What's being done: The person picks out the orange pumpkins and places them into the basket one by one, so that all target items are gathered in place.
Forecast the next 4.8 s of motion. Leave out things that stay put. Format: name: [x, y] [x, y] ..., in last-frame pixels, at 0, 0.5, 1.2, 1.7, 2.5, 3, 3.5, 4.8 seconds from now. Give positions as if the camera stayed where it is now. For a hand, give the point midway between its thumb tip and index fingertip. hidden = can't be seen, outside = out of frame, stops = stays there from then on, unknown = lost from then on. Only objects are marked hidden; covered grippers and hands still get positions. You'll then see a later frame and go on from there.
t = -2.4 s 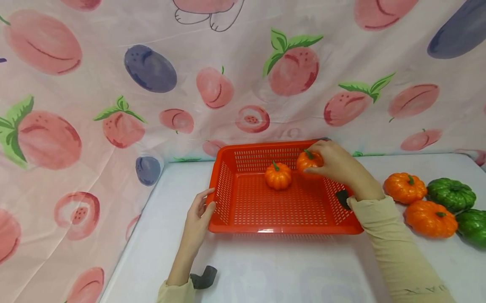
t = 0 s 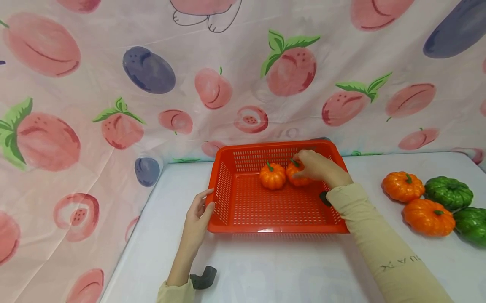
right hand: [293, 168] [293, 168] [293, 169] [294, 166] [309, 168] [318, 170] [326, 173] [349, 184]

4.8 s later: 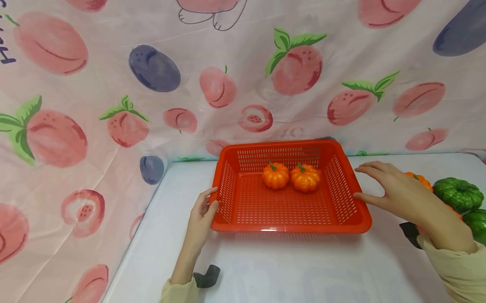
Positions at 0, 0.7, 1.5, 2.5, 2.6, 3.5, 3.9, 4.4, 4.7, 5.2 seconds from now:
small orange pumpkin: [437, 219] [437, 219] [437, 219] [437, 219] [437, 219] [433, 219] [431, 218] [432, 214] [430, 208] [421, 202]
right hand: [355, 183] [368, 188] [389, 197] [414, 209] [415, 210] [420, 216] [418, 216] [419, 211] [417, 205] [407, 199]

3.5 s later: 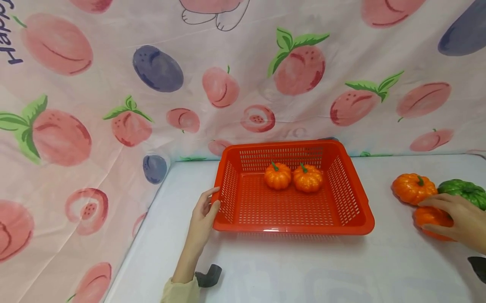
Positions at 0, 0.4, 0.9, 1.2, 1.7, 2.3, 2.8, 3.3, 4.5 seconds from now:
small orange pumpkin: [437, 221] [436, 220] [436, 216] [434, 210] [425, 203] [409, 197] [395, 193] [385, 187] [358, 179]
right hand: [425, 217] [423, 217] [423, 212] [421, 207] [411, 200] [395, 194] [382, 190] [371, 186] [345, 179]

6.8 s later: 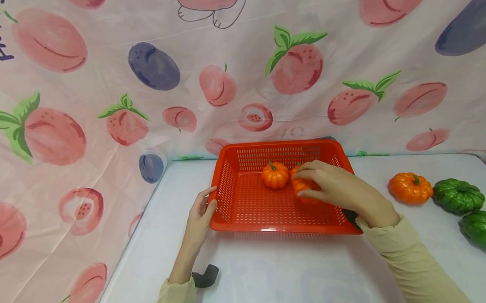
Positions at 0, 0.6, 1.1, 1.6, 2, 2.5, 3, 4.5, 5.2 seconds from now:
small orange pumpkin: [308, 189] [298, 193] [289, 196] [286, 197] [284, 197] [283, 196] [282, 196] [282, 202] [282, 202]
right hand: [296, 190] [288, 193] [279, 194] [275, 198] [272, 198] [272, 197] [271, 195] [273, 193] [285, 188]

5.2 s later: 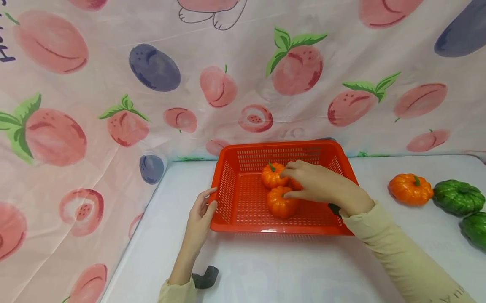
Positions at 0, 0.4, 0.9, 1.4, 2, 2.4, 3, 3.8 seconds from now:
right hand: [285, 189] [295, 186] [308, 182] [321, 180] [331, 180] [339, 178] [350, 180] [363, 181]

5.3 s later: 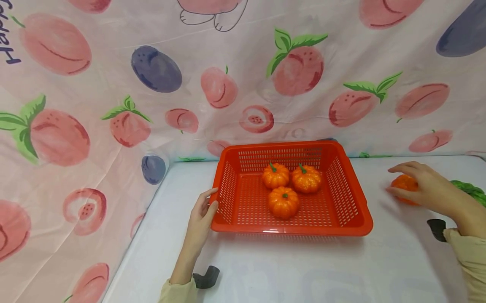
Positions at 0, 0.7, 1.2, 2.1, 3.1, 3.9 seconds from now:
small orange pumpkin: [409, 189] [409, 189] [411, 190] [411, 189] [408, 186] [398, 179]
right hand: [390, 182] [398, 183] [401, 184] [404, 188] [400, 186] [386, 179]

